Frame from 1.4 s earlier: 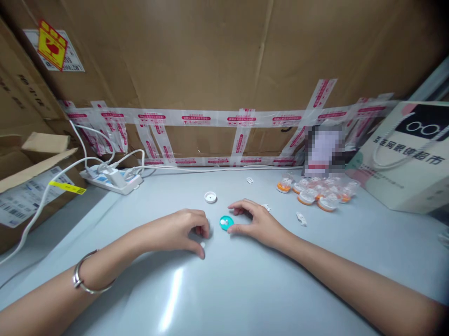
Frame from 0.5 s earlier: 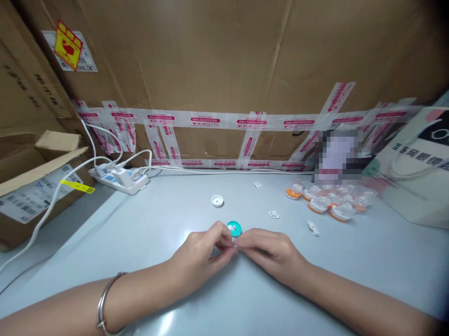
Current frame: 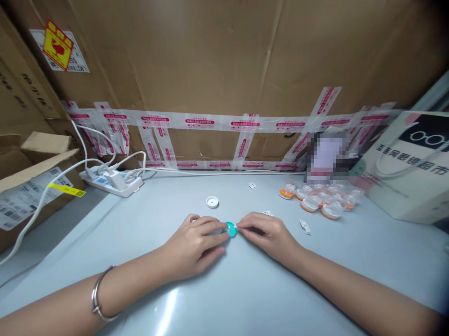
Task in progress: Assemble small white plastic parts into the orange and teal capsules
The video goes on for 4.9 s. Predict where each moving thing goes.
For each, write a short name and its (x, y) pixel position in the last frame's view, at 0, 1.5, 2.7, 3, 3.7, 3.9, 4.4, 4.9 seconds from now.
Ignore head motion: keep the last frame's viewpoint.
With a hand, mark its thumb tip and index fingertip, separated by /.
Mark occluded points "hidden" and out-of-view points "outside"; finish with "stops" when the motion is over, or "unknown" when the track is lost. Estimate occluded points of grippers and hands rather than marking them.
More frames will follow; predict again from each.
round white plastic cap: (213, 202) (213, 202) (213, 197) (218, 206) (226, 221) (229, 228) stops
left hand: (223, 250)/(235, 237) (224, 253)/(235, 240) (212, 194)/(217, 196) (218, 206)/(224, 200) (229, 228)/(229, 217) (232, 237)/(236, 225) (233, 239)/(234, 230) (230, 241)/(236, 234)
right hand: (243, 229)/(237, 231) (238, 237)/(229, 231) (232, 239)/(229, 226) (233, 239)/(229, 227) (232, 239)/(230, 229) (230, 239)/(231, 231) (232, 241)/(227, 226) (234, 235)/(228, 228)

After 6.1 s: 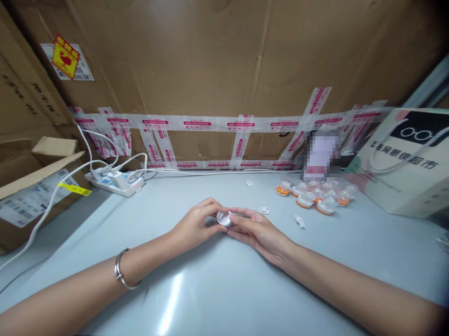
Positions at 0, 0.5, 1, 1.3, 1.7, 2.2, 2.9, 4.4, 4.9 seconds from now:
elongated white plastic part: (300, 222) (299, 220) (298, 218) (289, 212) (228, 211) (211, 206) (205, 196) (217, 207) (217, 208)
small flat white plastic part: (249, 184) (249, 184) (249, 184) (249, 184) (249, 184) (249, 184) (249, 183) (222, 206) (221, 208)
left hand: (227, 227)/(232, 214) (219, 225)/(224, 213) (220, 225)/(226, 209) (222, 227)/(226, 208) (222, 215)/(228, 207) (214, 205)/(215, 197) (209, 197)/(207, 191) (217, 212)/(225, 202) (218, 212)/(223, 203)
right hand: (231, 216)/(231, 210) (252, 197)/(252, 198) (298, 226)/(300, 215) (290, 215)/(293, 214) (234, 207)/(234, 208) (214, 200)/(219, 199) (251, 184)/(249, 179) (223, 205)/(217, 201) (225, 204)/(220, 203)

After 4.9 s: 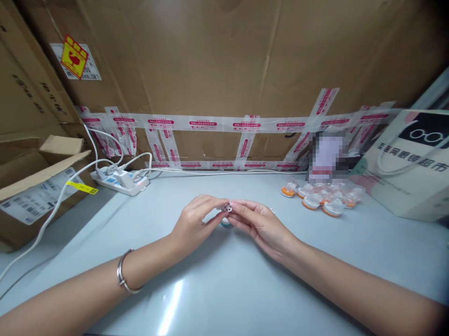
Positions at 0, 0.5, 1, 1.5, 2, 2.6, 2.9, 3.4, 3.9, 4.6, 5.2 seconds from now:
elongated white plastic part: (227, 208) (225, 211) (225, 212) (227, 215) (227, 205) (228, 206) (233, 208) (282, 190) (274, 192) (230, 216) (228, 217)
perforated white plastic plate: (270, 212) (270, 212) (270, 212) (270, 212) (270, 212) (270, 212) (270, 212) (270, 212) (259, 210) (225, 215) (224, 215)
left hand: (226, 213)/(232, 204) (225, 215)/(233, 201) (226, 217)/(230, 211) (227, 220)/(232, 212) (225, 208)/(225, 205) (225, 206)/(223, 209) (230, 218)/(235, 218) (266, 215)/(262, 207) (260, 214)/(259, 209) (225, 218)/(232, 213) (224, 220)/(231, 214)
right hand: (233, 205)/(228, 204) (231, 209)/(229, 207) (230, 211)/(229, 210) (227, 218)/(234, 215) (231, 210)/(232, 201) (233, 206)/(230, 203) (235, 211)/(232, 200) (285, 186)/(285, 180) (278, 189)/(277, 187) (230, 209)/(227, 215) (232, 220)/(228, 222)

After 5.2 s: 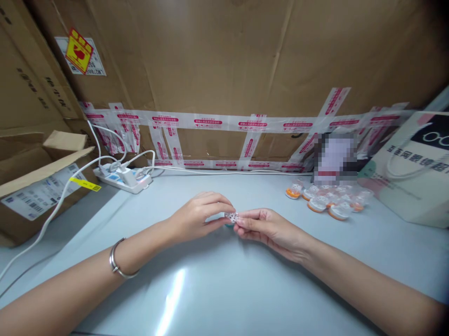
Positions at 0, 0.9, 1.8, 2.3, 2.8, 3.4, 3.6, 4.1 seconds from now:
elongated white plastic part: (234, 218) (235, 217) (238, 218) (236, 213) (226, 202) (229, 208) (230, 211) (231, 212)
clear plastic capsule dome: hidden hidden hidden hidden hidden (299, 178) (286, 196) (272, 219)
left hand: (230, 221)/(238, 215) (233, 222)/(236, 214) (235, 223)/(239, 214) (237, 220)/(240, 209) (229, 204)/(231, 196) (231, 211)/(233, 205) (231, 213)/(235, 208) (231, 215)/(237, 209)
right hand: (239, 221)/(234, 223) (237, 219)/(233, 219) (237, 218)/(234, 219) (239, 217)/(237, 229) (307, 169)/(307, 167) (296, 174)/(296, 173) (290, 195)/(285, 186) (270, 226)/(264, 215)

